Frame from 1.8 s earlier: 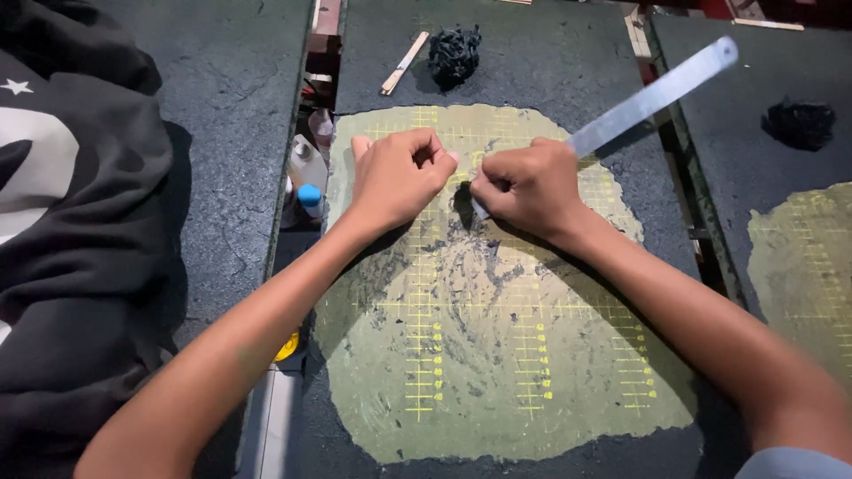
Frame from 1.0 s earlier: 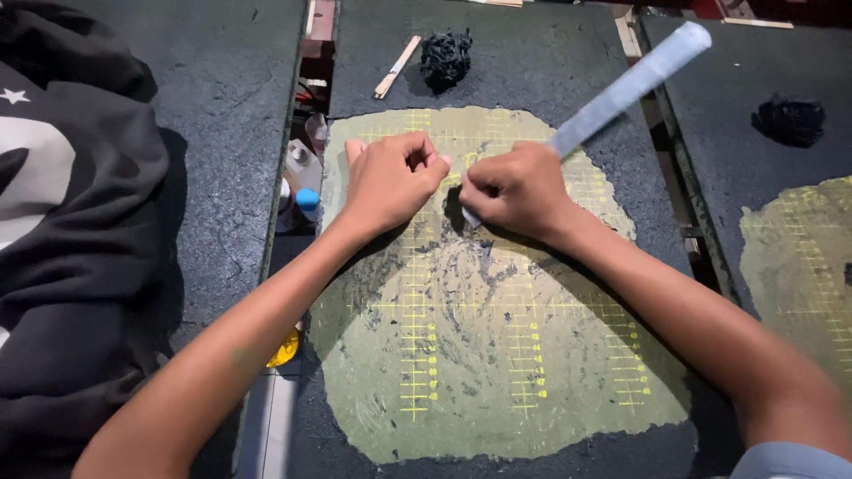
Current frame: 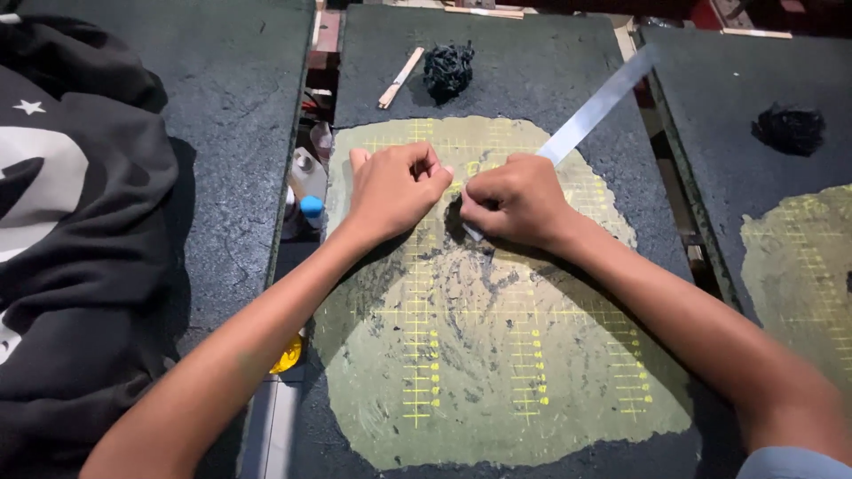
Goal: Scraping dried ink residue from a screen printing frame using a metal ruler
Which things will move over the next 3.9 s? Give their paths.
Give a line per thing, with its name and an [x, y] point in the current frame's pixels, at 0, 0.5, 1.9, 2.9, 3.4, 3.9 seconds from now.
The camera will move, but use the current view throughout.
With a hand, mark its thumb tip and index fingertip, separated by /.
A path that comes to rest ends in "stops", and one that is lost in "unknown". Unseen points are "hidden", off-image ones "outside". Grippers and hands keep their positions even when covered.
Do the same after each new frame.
long metal ruler: [562, 141] [579, 176] [616, 233] [610, 230] stops
right hand: [458, 195]/[495, 211] [478, 183]/[479, 168] [480, 215]/[501, 215] [480, 222]/[496, 222] [478, 233]/[495, 234] [481, 236]/[504, 238]

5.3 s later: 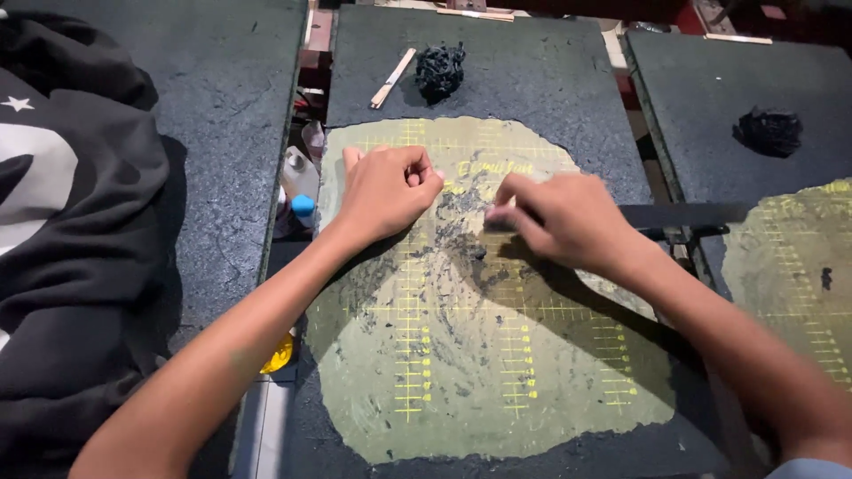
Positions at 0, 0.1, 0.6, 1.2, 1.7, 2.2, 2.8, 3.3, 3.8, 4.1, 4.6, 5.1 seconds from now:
long metal ruler: [626, 217] [625, 217] [623, 182] [566, 118] [550, 138] [558, 146] [570, 148] [597, 144] [582, 114] [594, 92] [591, 120] [596, 143]
left hand: [434, 181]/[426, 191] [435, 181]/[426, 192] [436, 181]/[425, 192] [435, 181]/[426, 190] [438, 177]/[427, 188] [442, 173]/[430, 185] [443, 172]/[431, 183] [441, 165]/[431, 177] [476, 228]/[478, 215] [481, 224]/[477, 227] [489, 233]/[489, 224] [497, 237]/[506, 222]
right hand: [497, 221]/[501, 210] [489, 229]/[492, 216] [493, 227]/[502, 227] [474, 214]/[469, 201] [468, 223]/[470, 216] [466, 225]/[470, 218] [464, 224]/[472, 220] [465, 216]/[477, 215] [461, 203]/[472, 199] [471, 180]/[474, 157] [493, 208]/[498, 218] [496, 229]/[504, 239]

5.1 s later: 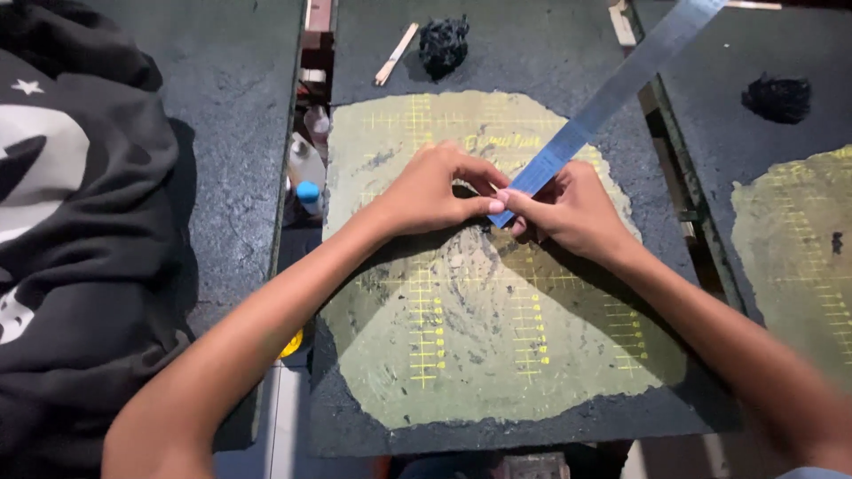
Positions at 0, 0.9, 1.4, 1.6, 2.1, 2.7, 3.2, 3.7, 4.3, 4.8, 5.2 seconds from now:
long metal ruler: [602, 106] [633, 105] [567, 109] [537, 95] [509, 90] [502, 99] [494, 94] [488, 92] [497, 95] stops
left hand: [503, 208]/[512, 192] [493, 183]/[503, 150] [452, 109]/[462, 110] [451, 109]/[460, 107] [483, 165]/[491, 137] [482, 177]/[481, 153] [477, 173]/[475, 158] [480, 181]/[475, 173] [485, 190]/[477, 185] [488, 185]/[480, 179] [484, 182]/[476, 182]
right hand: [502, 199]/[511, 209] [499, 185]/[514, 201] [477, 194]/[502, 216] [480, 189]/[487, 196] [483, 188]/[486, 193] [475, 203]/[484, 204] [469, 189]/[477, 193] [476, 201]/[489, 203] [480, 208]/[491, 208] [478, 203]/[489, 205] [480, 199]/[488, 202]

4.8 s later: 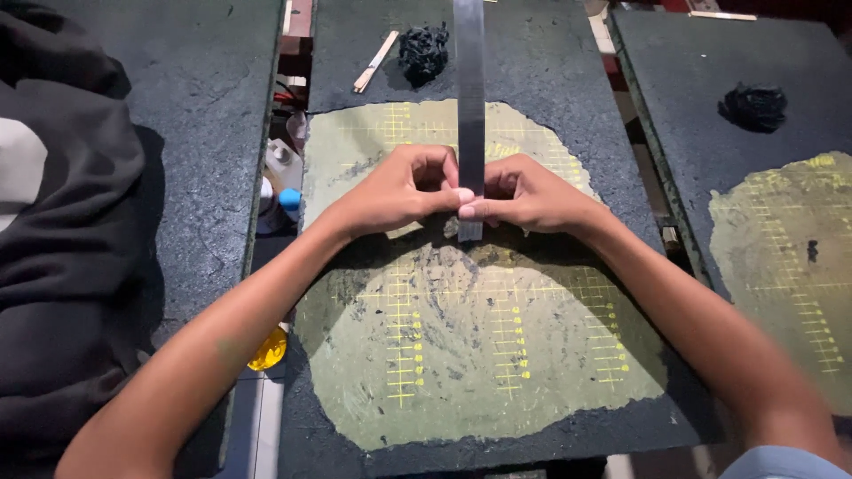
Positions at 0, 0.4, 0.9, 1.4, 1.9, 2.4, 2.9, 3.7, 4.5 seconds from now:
long metal ruler: [471, 104] [478, 105] [474, 111] [487, 98] [478, 111] [479, 107] [485, 118] [494, 102] [492, 117]
left hand: [468, 197]/[460, 191] [464, 194]/[456, 193] [469, 210]/[457, 210] [468, 195]/[459, 192] [468, 216]/[456, 219] [472, 200]/[463, 198] [472, 215]/[464, 213] [468, 195]/[464, 194] [479, 213]/[467, 204]
right hand: [458, 215]/[469, 217] [461, 211]/[469, 213] [458, 226]/[470, 230] [462, 212]/[476, 218] [449, 227]/[466, 236] [463, 216]/[479, 222] [466, 230]/[483, 236] [462, 213]/[475, 218] [473, 226]/[474, 227]

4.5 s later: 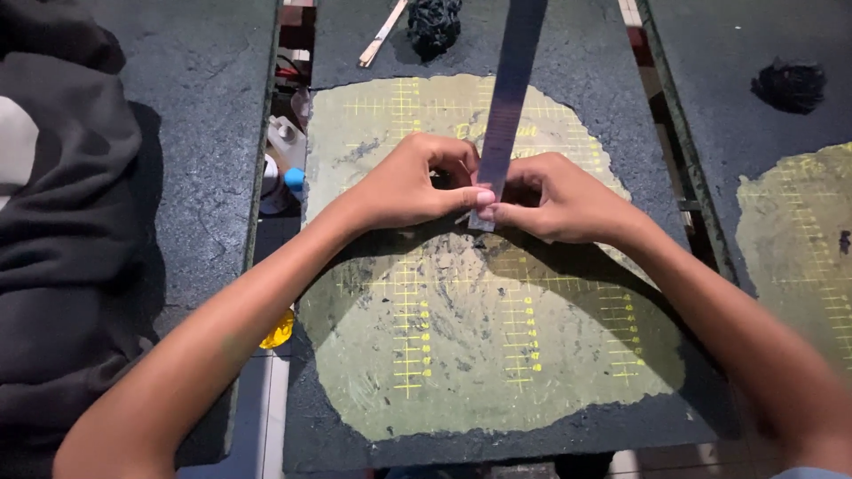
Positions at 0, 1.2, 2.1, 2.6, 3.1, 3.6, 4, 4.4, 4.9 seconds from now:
long metal ruler: [509, 93] [495, 101] [488, 104] [464, 84] [447, 91] [465, 98] [455, 93] [481, 95] [505, 52]
left hand: [492, 198]/[478, 188] [493, 199]/[475, 198] [484, 220]/[463, 215] [477, 210]/[468, 214] [476, 213]/[465, 222] [488, 212]/[469, 223] [484, 211]/[465, 220] [487, 221]/[460, 228] [505, 176]/[489, 159]
right hand: [484, 211]/[485, 213] [486, 214]/[487, 218] [474, 225]/[483, 229] [463, 214]/[472, 211] [464, 219]/[479, 223] [467, 228]/[478, 225] [467, 220]/[476, 222] [466, 232]/[488, 227] [501, 199]/[507, 166]

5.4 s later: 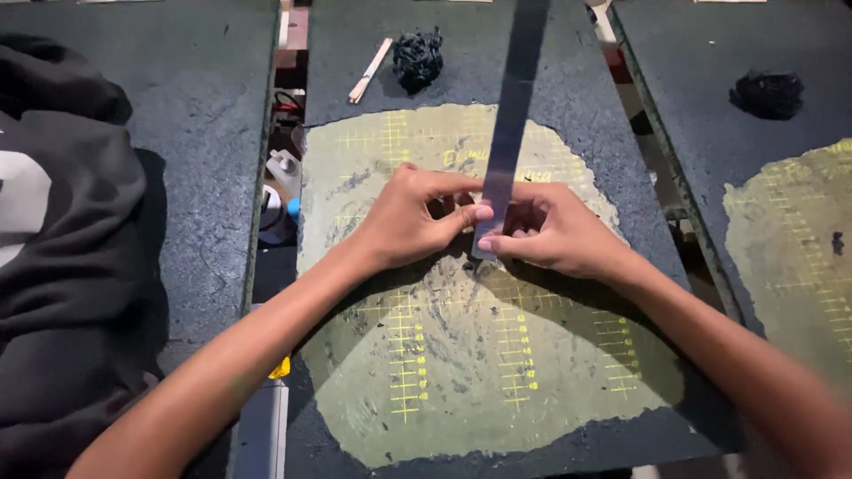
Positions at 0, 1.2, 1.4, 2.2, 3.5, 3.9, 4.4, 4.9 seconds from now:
long metal ruler: [511, 114] [561, 130] [570, 134] [580, 126] [561, 124] [557, 126] [553, 126] [543, 119]
left hand: [489, 208]/[502, 187] [482, 238]/[487, 225] [482, 241]/[481, 232] [480, 241]/[486, 219] [481, 237]/[482, 213] [480, 241]/[481, 217] [483, 235]/[481, 211] [477, 246]/[473, 223]
right hand: [483, 245]/[479, 222] [493, 248]/[495, 227] [492, 254]/[500, 231] [487, 253]/[495, 225] [491, 245]/[493, 227] [485, 254]/[486, 237] [482, 244]/[485, 228] [475, 253]/[477, 236]

